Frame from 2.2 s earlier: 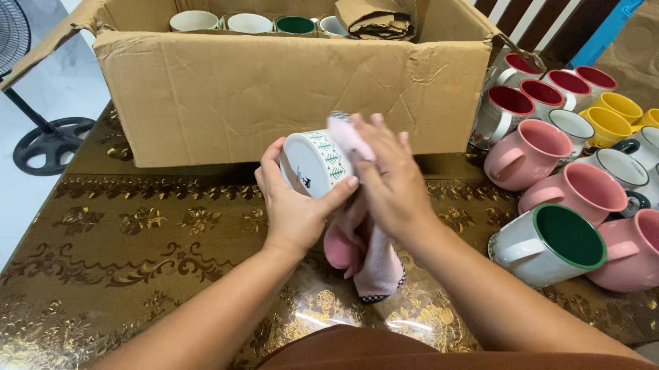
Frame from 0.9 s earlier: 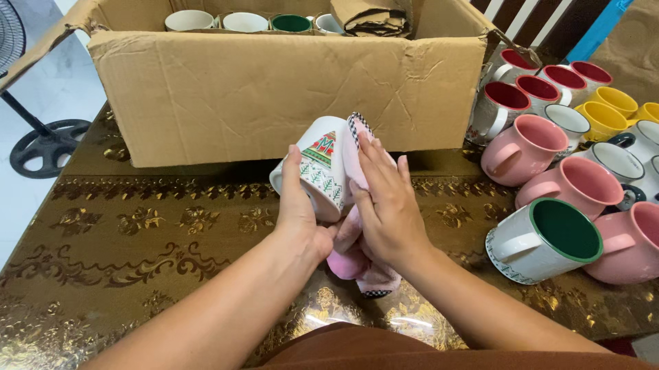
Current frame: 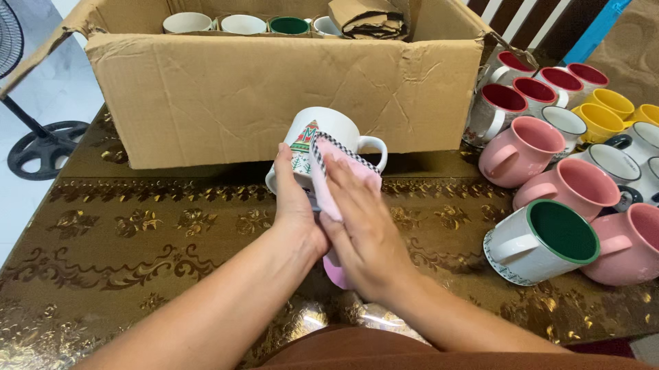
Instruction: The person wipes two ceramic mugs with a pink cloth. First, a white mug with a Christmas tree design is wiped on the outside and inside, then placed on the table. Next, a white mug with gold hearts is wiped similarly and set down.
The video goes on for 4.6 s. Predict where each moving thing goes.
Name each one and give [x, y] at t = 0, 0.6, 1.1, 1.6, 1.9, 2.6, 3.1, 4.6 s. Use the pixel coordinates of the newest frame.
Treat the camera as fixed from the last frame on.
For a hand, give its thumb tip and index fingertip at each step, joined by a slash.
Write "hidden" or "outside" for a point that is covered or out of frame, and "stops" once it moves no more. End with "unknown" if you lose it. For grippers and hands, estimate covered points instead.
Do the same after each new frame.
white Christmas tree mug with green interior: [321, 150] [314, 154] [310, 146] [334, 156] [343, 168] [339, 182] [344, 177] [337, 174]
pink cloth with checkered trim: [335, 195] [350, 236] [349, 239] [388, 209] [383, 220] [384, 228] [399, 204] [375, 239]
left hand: [278, 145]/[330, 148] [275, 145]/[313, 151] [260, 149]/[312, 147] [283, 152]/[347, 158] [297, 150]/[332, 172] [355, 202]/[329, 175] [321, 172]/[334, 180] [327, 183]/[319, 178]
right hand: [329, 215]/[327, 171] [354, 186]/[354, 164] [359, 201]/[357, 172] [416, 138]/[381, 138] [397, 132]/[380, 144] [380, 138]/[358, 150] [399, 127]/[381, 133] [371, 153]/[354, 153]

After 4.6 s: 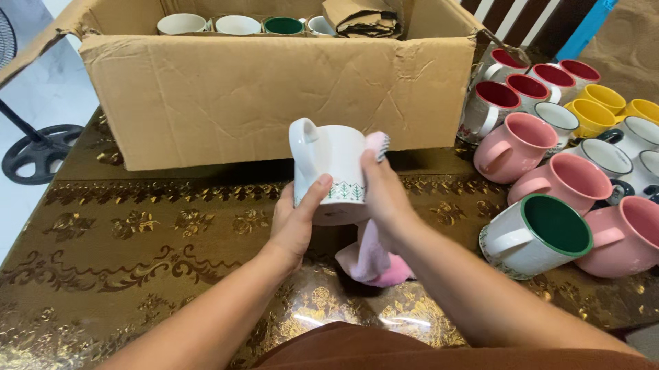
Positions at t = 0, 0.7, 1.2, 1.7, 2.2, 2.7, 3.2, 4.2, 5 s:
white Christmas tree mug with green interior: [334, 173] [335, 176] [327, 169] [349, 170] [455, 163] [471, 166] [463, 174] [470, 176] [510, 185]
white Christmas tree mug with green interior: [535, 236] [535, 236] [535, 236] [535, 236] [535, 236] [535, 236] [535, 236] [521, 218] [529, 221]
pink cloth with checkered trim: [372, 236] [358, 254] [332, 258] [356, 250] stops
left hand: [324, 181]/[315, 177] [318, 191]/[313, 179] [345, 199]/[291, 147] [354, 206]/[315, 133] [434, 205]/[442, 120] [448, 187]/[447, 140] [445, 195]/[445, 150] [455, 197]/[450, 150] [444, 201]/[432, 146]
right hand: [367, 152]/[350, 151] [374, 176]/[334, 180] [375, 183]/[320, 190] [396, 214]/[394, 199] [486, 192]/[481, 116] [470, 191]/[498, 130] [463, 199]/[489, 143] [518, 236]/[523, 180] [529, 221]/[536, 171]

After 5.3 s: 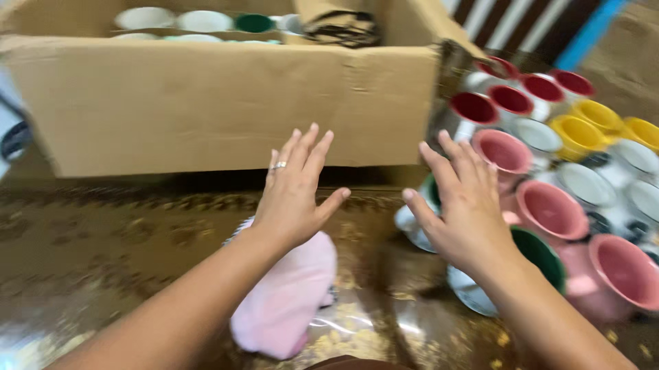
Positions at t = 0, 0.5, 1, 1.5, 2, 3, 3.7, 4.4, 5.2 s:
white mug with gold hearts: hidden hidden hidden hidden hidden [316, 21] [316, 21] [326, 36] [325, 25]
left hand: [346, 195]/[327, 133] [262, 202]/[225, 134] [252, 196]/[205, 127] [284, 178]/[236, 112] [312, 114]/[267, 46] [317, 66]/[310, 72] [327, 106]/[342, 87] [326, 105]/[330, 99] [336, 107]/[337, 104]
right hand: [408, 198]/[426, 149] [287, 191]/[300, 136] [271, 192]/[285, 137] [302, 179]/[316, 129] [324, 116]/[336, 67] [318, 52]/[332, 33] [315, 54]/[330, 43] stops

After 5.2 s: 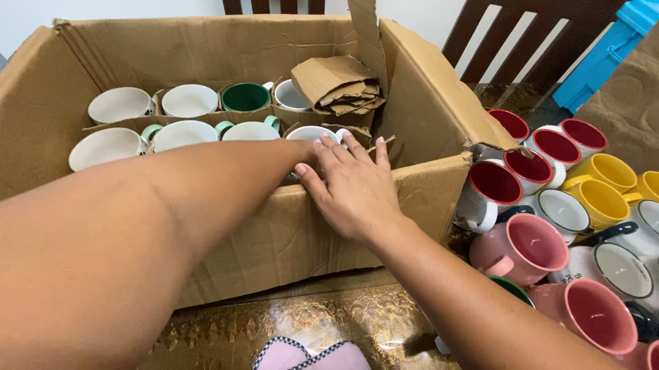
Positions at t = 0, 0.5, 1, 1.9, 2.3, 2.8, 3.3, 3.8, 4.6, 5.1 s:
pink cloth with checkered trim: [311, 357] [311, 357] [311, 357] [311, 357] [311, 357] [311, 357] [311, 357] [311, 357] [320, 339] [364, 318]
white mug with gold hearts: [312, 141] [310, 127] [259, 157] hidden hidden hidden hidden hidden outside outside
left hand: [330, 180]/[329, 170] [318, 146]/[318, 136] [297, 129]/[285, 110] outside/[319, 369] outside outside outside outside outside outside
right hand: [301, 170]/[320, 139] [303, 168]/[321, 136] [305, 207]/[334, 135] outside/[363, 352] outside outside outside outside outside outside

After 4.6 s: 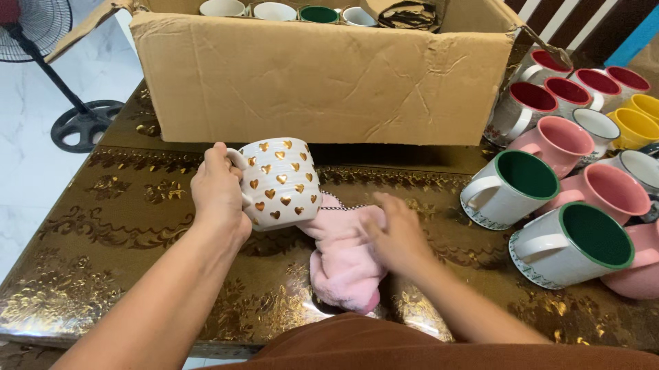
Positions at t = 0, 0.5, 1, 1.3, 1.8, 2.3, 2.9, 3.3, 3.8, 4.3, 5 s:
pink cloth with checkered trim: [345, 252] [388, 227] [387, 218] [377, 234] [379, 228] [384, 223] [382, 224] [381, 222] [382, 217] [385, 226] [387, 231]
white mug with gold hearts: [278, 183] [287, 190] [330, 201] [327, 199] [332, 199] [328, 200] [326, 203] [326, 203] [329, 202] [332, 200] [336, 201]
left hand: [219, 145]/[228, 161] [232, 151]/[238, 168] [280, 164]/[283, 178] [281, 166]/[284, 183] [286, 169]/[289, 186] [313, 175]/[289, 159] [342, 254]/[315, 152] [335, 233]/[316, 160] [329, 226]/[313, 166] [335, 247]/[309, 165] [338, 249]/[309, 167]
right hand: [358, 223]/[373, 193] [440, 166]/[417, 169] [388, 157]/[382, 162] [340, 193]/[351, 174] [354, 180]/[356, 163] [327, 201]/[347, 161] [337, 193]/[350, 161] [335, 197]/[347, 165] [324, 198]/[328, 167] [356, 180]/[358, 175] [372, 179]/[367, 179]

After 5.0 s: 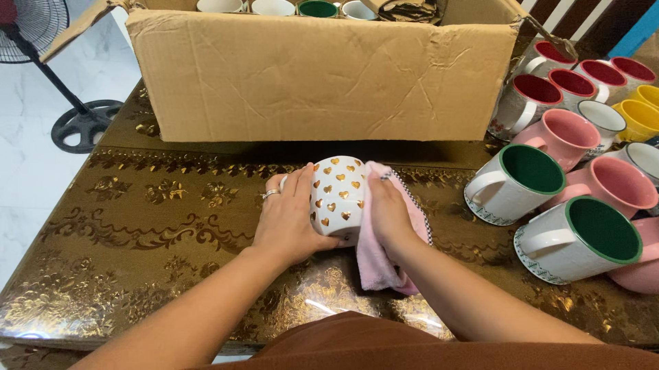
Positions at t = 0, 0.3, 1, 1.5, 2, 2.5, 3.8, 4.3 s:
white mug with gold hearts: [337, 198] [325, 201] [339, 200] [340, 200] [342, 200] [338, 200] [344, 199] [354, 166]
left hand: [339, 247]/[308, 165] [338, 240]/[311, 163] [343, 247]/[312, 165] [341, 249]/[309, 165] [341, 248]/[312, 165] [339, 248]/[309, 164] [342, 238]/[332, 147] [355, 217]/[338, 113]
right hand: [373, 175]/[368, 176] [329, 196]/[339, 167] [357, 169]/[366, 165] [361, 170]/[368, 164] [355, 169]/[382, 148] [352, 173]/[364, 165] [376, 180]/[361, 189] [376, 186]/[374, 145]

